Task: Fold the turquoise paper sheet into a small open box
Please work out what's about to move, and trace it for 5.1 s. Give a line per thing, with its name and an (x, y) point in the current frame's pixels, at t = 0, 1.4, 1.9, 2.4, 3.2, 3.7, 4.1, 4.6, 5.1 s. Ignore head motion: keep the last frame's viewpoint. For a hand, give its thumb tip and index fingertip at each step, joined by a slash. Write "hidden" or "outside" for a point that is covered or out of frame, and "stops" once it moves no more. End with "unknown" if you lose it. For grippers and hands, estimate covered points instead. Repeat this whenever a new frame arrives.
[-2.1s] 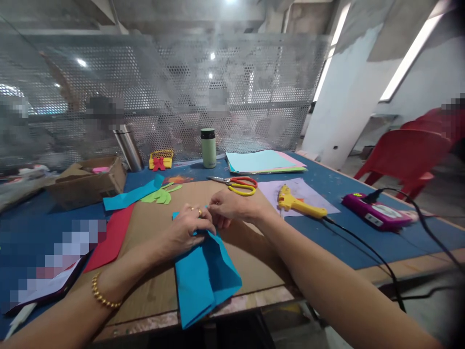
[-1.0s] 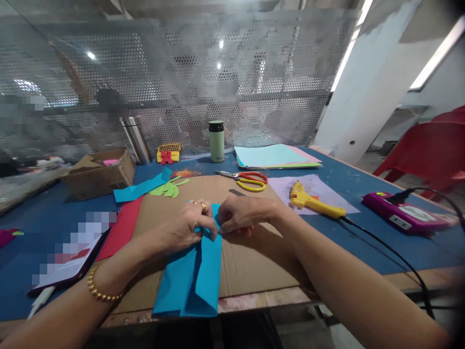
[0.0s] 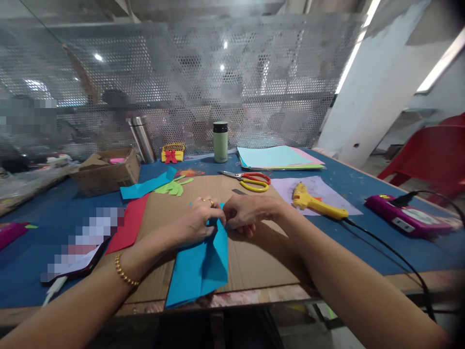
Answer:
creased turquoise paper sheet: (201, 261) (211, 228) (221, 220) (218, 222) (207, 236) (209, 239) (209, 234) (203, 235) (202, 232)
left hand: (217, 227)/(223, 228) (213, 218)/(218, 220) (209, 221)/(215, 225) (208, 220)/(203, 228) (183, 218)/(204, 224) (192, 229)/(199, 238) (192, 224)/(207, 231) (185, 225)/(188, 236) (187, 224)/(188, 217)
right hand: (231, 229)/(231, 230) (220, 197)/(224, 202) (212, 204)/(223, 210) (229, 209)/(222, 213) (222, 221)/(222, 215) (225, 218)/(223, 214) (223, 220)/(223, 214) (223, 219)/(223, 214) (219, 220)/(221, 214)

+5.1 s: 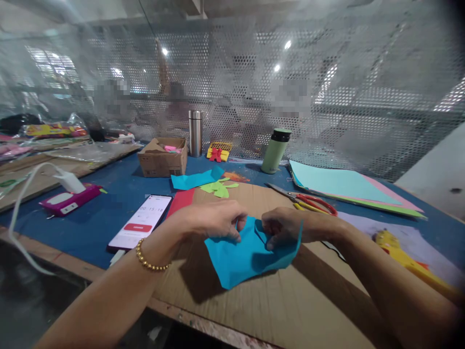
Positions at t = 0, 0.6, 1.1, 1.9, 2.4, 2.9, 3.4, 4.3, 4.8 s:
left hand: (238, 242)/(239, 234) (243, 239)/(249, 240) (242, 240)/(244, 238) (264, 239)/(234, 248) (233, 241)/(231, 240) (261, 218)/(265, 223) (222, 280)/(235, 279) (218, 269)/(222, 271) (238, 238)/(224, 252)
right hand: (270, 248)/(272, 239) (269, 245)/(268, 237) (265, 245)/(253, 236) (264, 244)/(254, 239) (265, 244)/(252, 235) (268, 244)/(258, 239) (265, 243)/(255, 237) stops

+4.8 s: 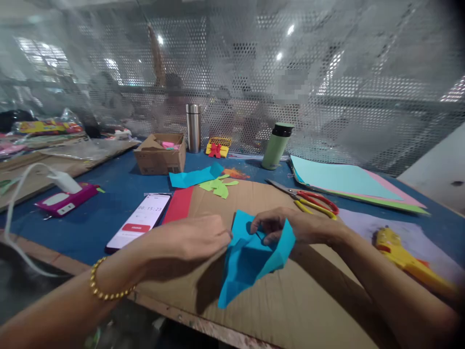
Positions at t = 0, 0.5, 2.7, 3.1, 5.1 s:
creased turquoise paper sheet: (252, 257) (258, 257) (256, 252) (256, 249) (250, 270)
left hand: (237, 240)/(223, 253) (246, 265)/(239, 269) (249, 288)/(234, 285) (253, 278)/(232, 283) unknown
right hand: (268, 244)/(254, 236) (270, 243)/(251, 228) (262, 238)/(265, 238) (263, 237)/(262, 236) (262, 239)/(260, 240)

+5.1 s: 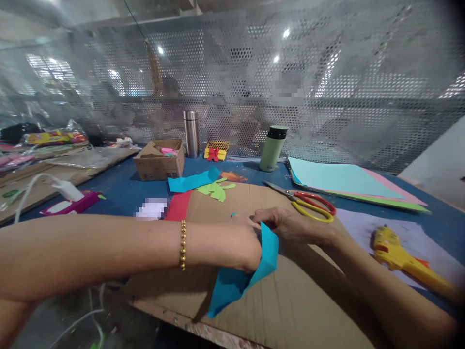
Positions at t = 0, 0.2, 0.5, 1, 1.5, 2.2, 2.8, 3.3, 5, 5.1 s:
creased turquoise paper sheet: (246, 272) (245, 269) (245, 265) (263, 258) (264, 253) (264, 265) (263, 269) (265, 268) (261, 263) (265, 266)
right hand: (257, 241)/(256, 243) (260, 241)/(258, 242) (260, 241)/(260, 242) (259, 239)/(251, 237) (257, 240)/(262, 234) (256, 240)/(253, 233) (257, 240)/(249, 231) (257, 241)/(248, 233) unknown

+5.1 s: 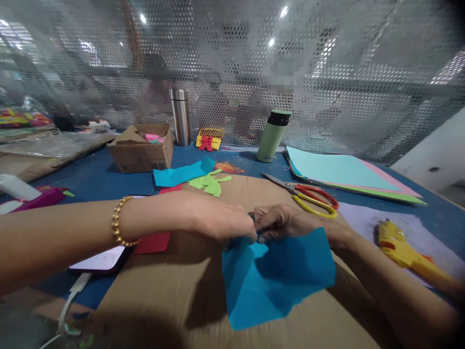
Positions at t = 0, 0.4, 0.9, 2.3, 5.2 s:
creased turquoise paper sheet: (271, 275) (266, 267) (268, 269) (267, 254) (268, 260)
right hand: (258, 243)/(251, 246) (258, 243)/(243, 239) (258, 243)/(243, 238) stops

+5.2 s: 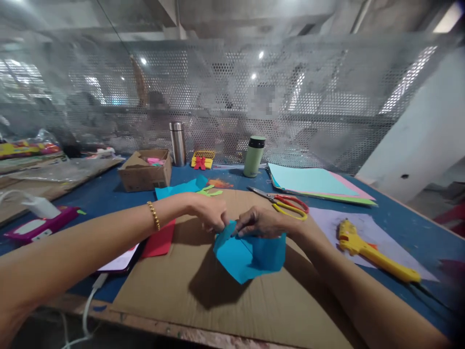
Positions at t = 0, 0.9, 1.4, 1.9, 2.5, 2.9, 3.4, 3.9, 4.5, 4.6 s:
creased turquoise paper sheet: (249, 254) (240, 249) (247, 253) (251, 258) (244, 262) (250, 281) (238, 274) (254, 275) (251, 301) (252, 302)
left hand: (219, 232)/(219, 240) (230, 236)/(230, 228) (229, 237)/(231, 229) (227, 231)/(236, 226) (231, 238)/(231, 231) (235, 236)/(229, 228) (230, 228)/(226, 224) (231, 236)/(229, 234) (232, 243)/(233, 243) (232, 243)/(232, 242)
right hand: (237, 238)/(232, 238) (233, 215)/(232, 208) (238, 235)/(235, 230) (241, 229)/(237, 228) (244, 235)/(235, 230) (241, 228)/(242, 227) (238, 225)/(243, 228) (240, 230)/(239, 232) (246, 239)/(243, 231) (247, 240)/(243, 231)

